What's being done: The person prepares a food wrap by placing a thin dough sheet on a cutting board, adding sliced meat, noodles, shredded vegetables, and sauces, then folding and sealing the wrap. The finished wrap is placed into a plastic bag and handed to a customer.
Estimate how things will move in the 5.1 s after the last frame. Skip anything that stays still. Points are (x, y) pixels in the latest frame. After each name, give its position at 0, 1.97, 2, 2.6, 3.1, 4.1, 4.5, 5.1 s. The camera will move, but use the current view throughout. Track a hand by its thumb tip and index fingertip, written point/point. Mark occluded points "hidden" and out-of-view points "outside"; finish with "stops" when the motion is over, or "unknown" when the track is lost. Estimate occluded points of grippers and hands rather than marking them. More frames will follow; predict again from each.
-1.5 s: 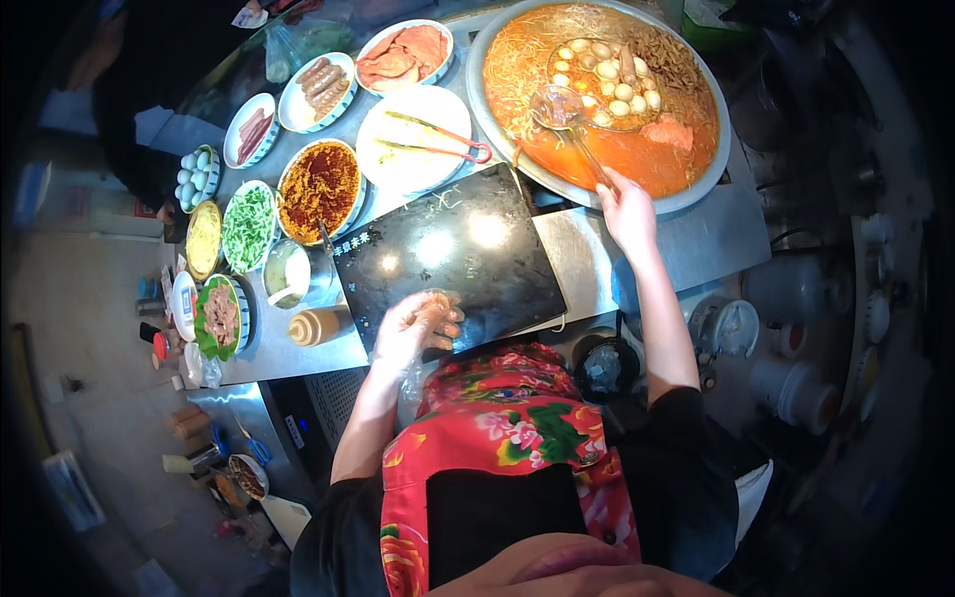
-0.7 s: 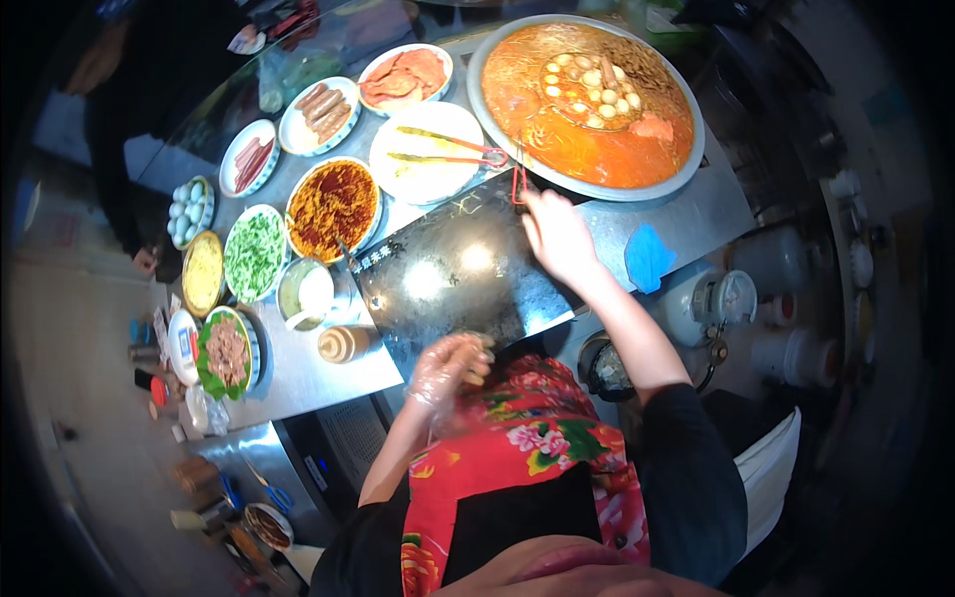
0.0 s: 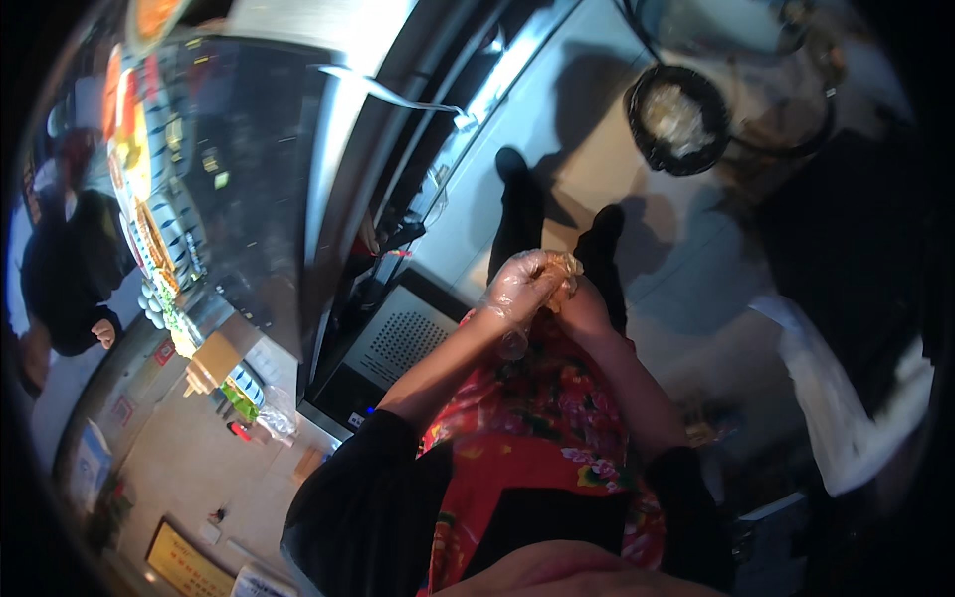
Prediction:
left hand: (562, 270)/(572, 271) (875, 388)/(854, 363) (894, 392)/(872, 369) unknown
right hand: (548, 295)/(545, 288) (879, 457)/(883, 450) (879, 453)/(883, 446) (874, 446)/(876, 439) (878, 448)/(876, 448) (891, 440)/(893, 435) (890, 452)/(895, 445) (894, 434)/(909, 412)

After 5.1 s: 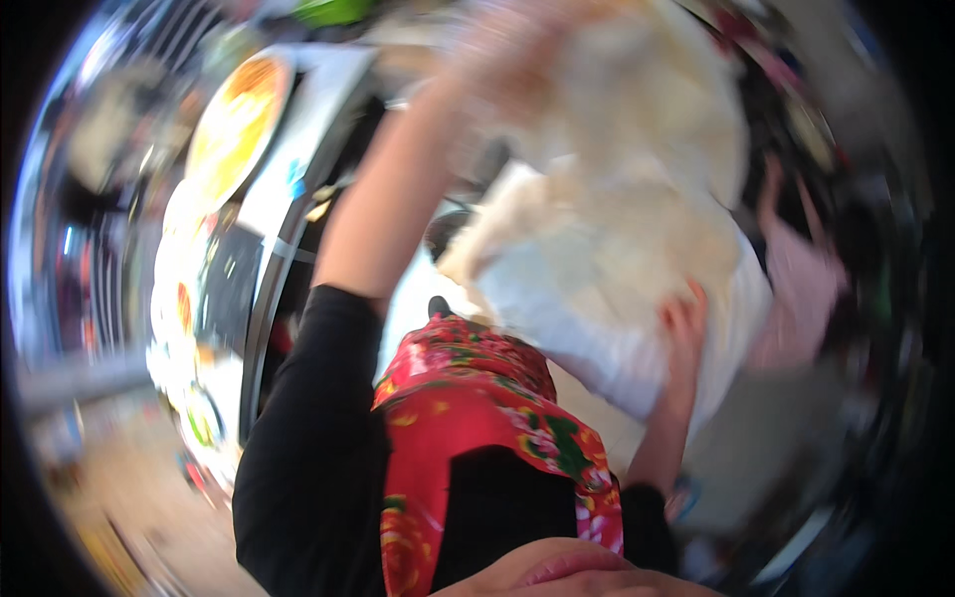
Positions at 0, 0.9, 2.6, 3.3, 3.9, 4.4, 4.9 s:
thin round dough sheet: (634, 97) (255, 318) (218, 283) stops
pale blue duck egg: hidden hidden hidden (181, 339) (214, 416) (233, 405) (218, 392)
left hand: (600, 56)/(616, 13) (248, 364)/(248, 348) (227, 467)/(223, 459) (245, 488)/(242, 485) (231, 480)/(228, 477) (238, 477)/(236, 472) (215, 398)/(216, 386)
right hand: (668, 304)/(684, 279) (237, 316)/(240, 306) (203, 427)/(205, 431) (184, 342)/(178, 335) (215, 419)/(209, 410) (240, 409)/(226, 402) (203, 390)/(216, 382)

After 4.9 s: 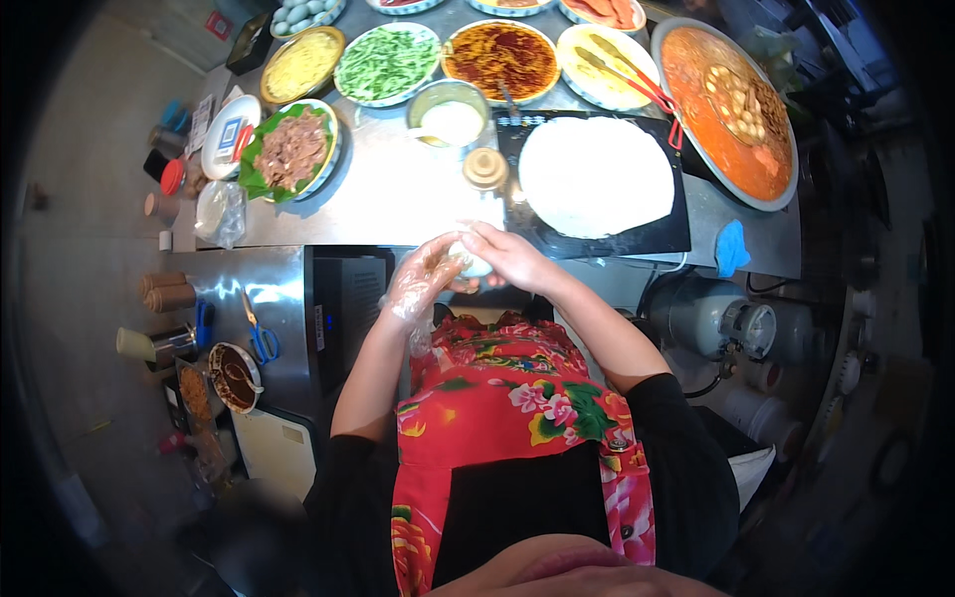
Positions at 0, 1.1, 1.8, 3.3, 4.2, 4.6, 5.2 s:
red-handled metal tongs: (627, 72) (627, 72) (627, 72) (622, 85) (651, 193) (646, 201) (654, 210)
pale blue duck egg: (472, 260) (617, 189) (614, 190) (580, 197) (571, 192) (585, 200) (591, 211)
left hand: (459, 261)/(459, 234) (611, 206)/(613, 179) (617, 203)/(606, 182) (568, 166)/(590, 164) (568, 175)/(582, 187) (583, 178)/(591, 187) (599, 209)/(600, 209)
right hand: (464, 239)/(458, 223) (617, 202)/(615, 181) (622, 200)/(611, 179) (619, 107)/(627, 81) (678, 211)/(664, 179) (672, 220)/(658, 190) (673, 230)/(661, 187)

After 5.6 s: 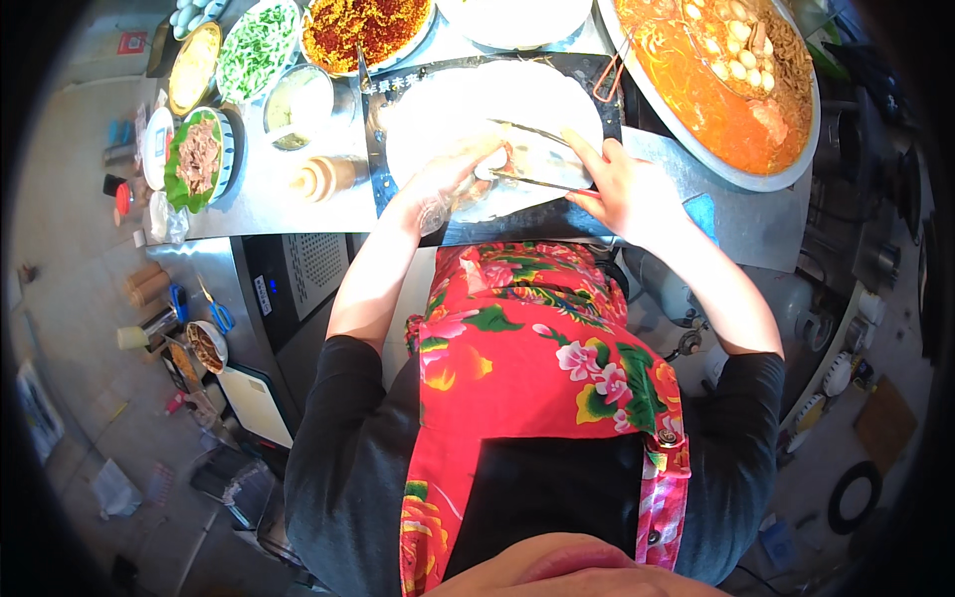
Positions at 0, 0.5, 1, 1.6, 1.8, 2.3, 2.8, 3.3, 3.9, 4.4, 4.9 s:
red-handled metal tongs: (555, 160) (546, 172) (546, 171) (541, 168) (547, 177) (544, 176) (546, 170) (548, 179) (540, 175) (536, 175) (526, 146)
pale blue duck egg: (491, 161) (477, 170) (463, 167) (464, 164) (474, 166) (467, 164) (472, 159) (469, 160) (468, 157) (465, 168) (469, 141)
left hand: (492, 138)/(503, 141) (468, 144)/(487, 143) (462, 140)/(447, 105) (448, 131)/(464, 138) (461, 137)/(469, 141) (464, 149)/(471, 143) (447, 134)/(462, 128) (467, 158)/(475, 148) (449, 142)/(472, 145) (447, 143)/(465, 143) (483, 138)/(478, 127)
right hand: (576, 199)/(569, 133) (563, 208)/(575, 154) (567, 201)/(558, 143) (552, 203)/(560, 148) (557, 211)/(558, 153) (559, 206)/(560, 165) (554, 198)/(560, 152) (553, 207)/(559, 174) (548, 209)/(557, 155) (545, 209)/(560, 163) (534, 167)/(533, 131)

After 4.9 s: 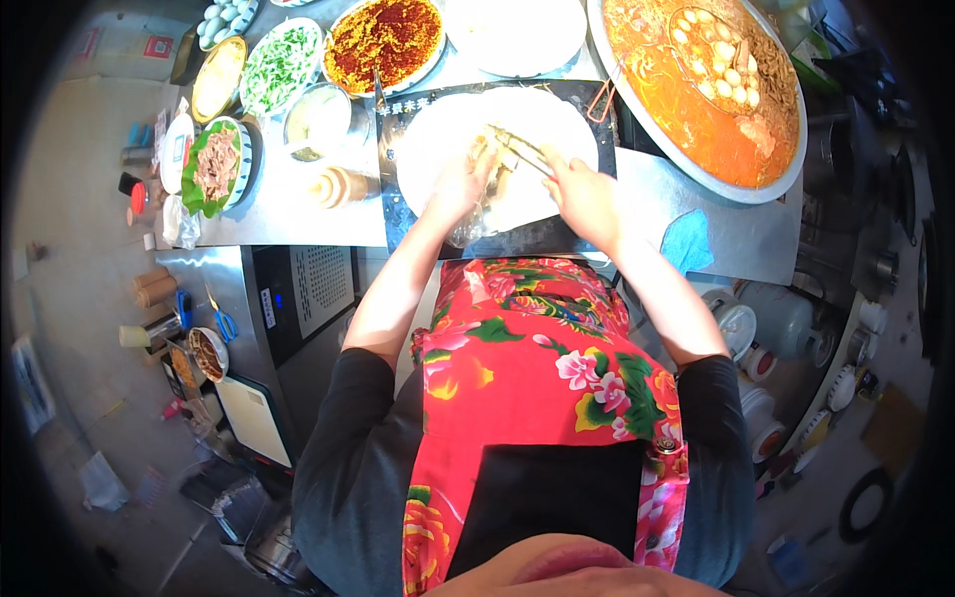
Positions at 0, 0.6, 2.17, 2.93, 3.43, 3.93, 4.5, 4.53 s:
metal skimmer ladle with red wire handle: (613, 76) (613, 76) (613, 76) (554, 10) (557, 3) outside outside outside
red-handled metal tongs: (537, 158) (534, 160) (708, 279) (659, 51) (625, 29) (608, 10) (628, 0) outside
pale blue duck egg: (483, 155) (482, 171) (610, 302) hidden hidden hidden hidden hidden
left hand: (496, 152)/(491, 143) (494, 177)/(487, 164) (620, 277)/(610, 298) (558, 33)/(533, 39) (564, 20)/(560, 27) (542, 22)/(544, 29) stops
right hand: (544, 179)/(543, 145) (553, 183)/(550, 151) (685, 301)/(710, 286) (663, 74)/(669, 59) (615, 36)/(622, 27) (617, 9)/(617, 8) (652, 10)/outside (654, 8)/outside

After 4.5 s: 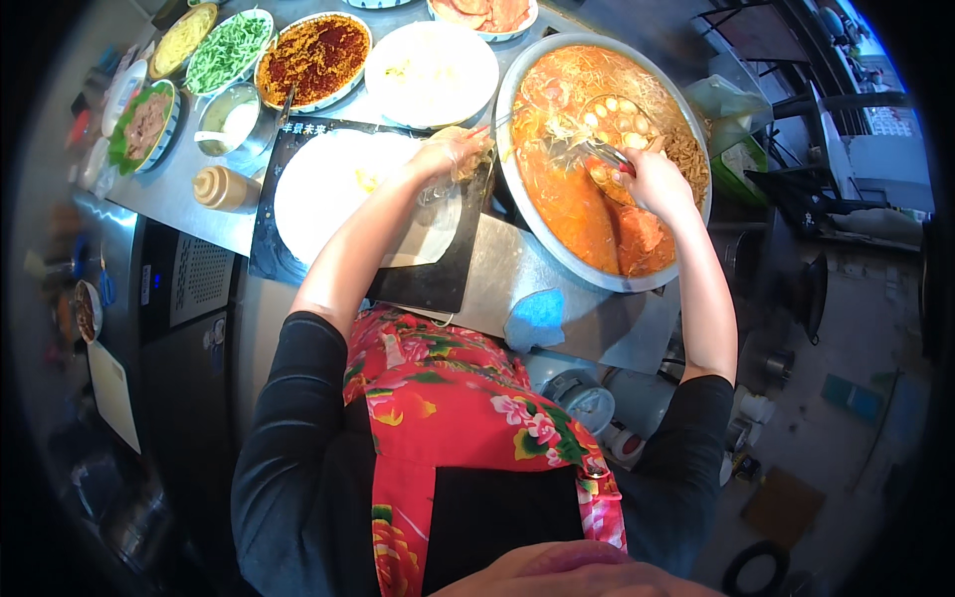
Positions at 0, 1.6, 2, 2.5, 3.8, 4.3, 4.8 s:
metal skimmer ladle with red wire handle: (503, 119) (473, 165) stops
red-handled metal tongs: (600, 152) (695, 178) (425, 205) (644, 226) (618, 175) (653, 186) (573, 203)
bunch of sauced noodles: (564, 143) (576, 112) (361, 218) (344, 228) stops
bunch of sauced noodles: hidden hidden hidden hidden (588, 148) (616, 160) (507, 147)
left hand: (490, 142)/(485, 154) (330, 271)/(341, 267) (317, 285)/(327, 277) (315, 300)/(324, 293) (348, 302)/(358, 292) (346, 298)/(356, 287) (341, 301)/(352, 296)
right hand: (620, 178)/(622, 155) (706, 225)/(716, 165) (453, 223)/(449, 193) (651, 241)/(655, 224) (626, 201)/(634, 187) (660, 209)/(668, 185) (586, 249)/(592, 198)

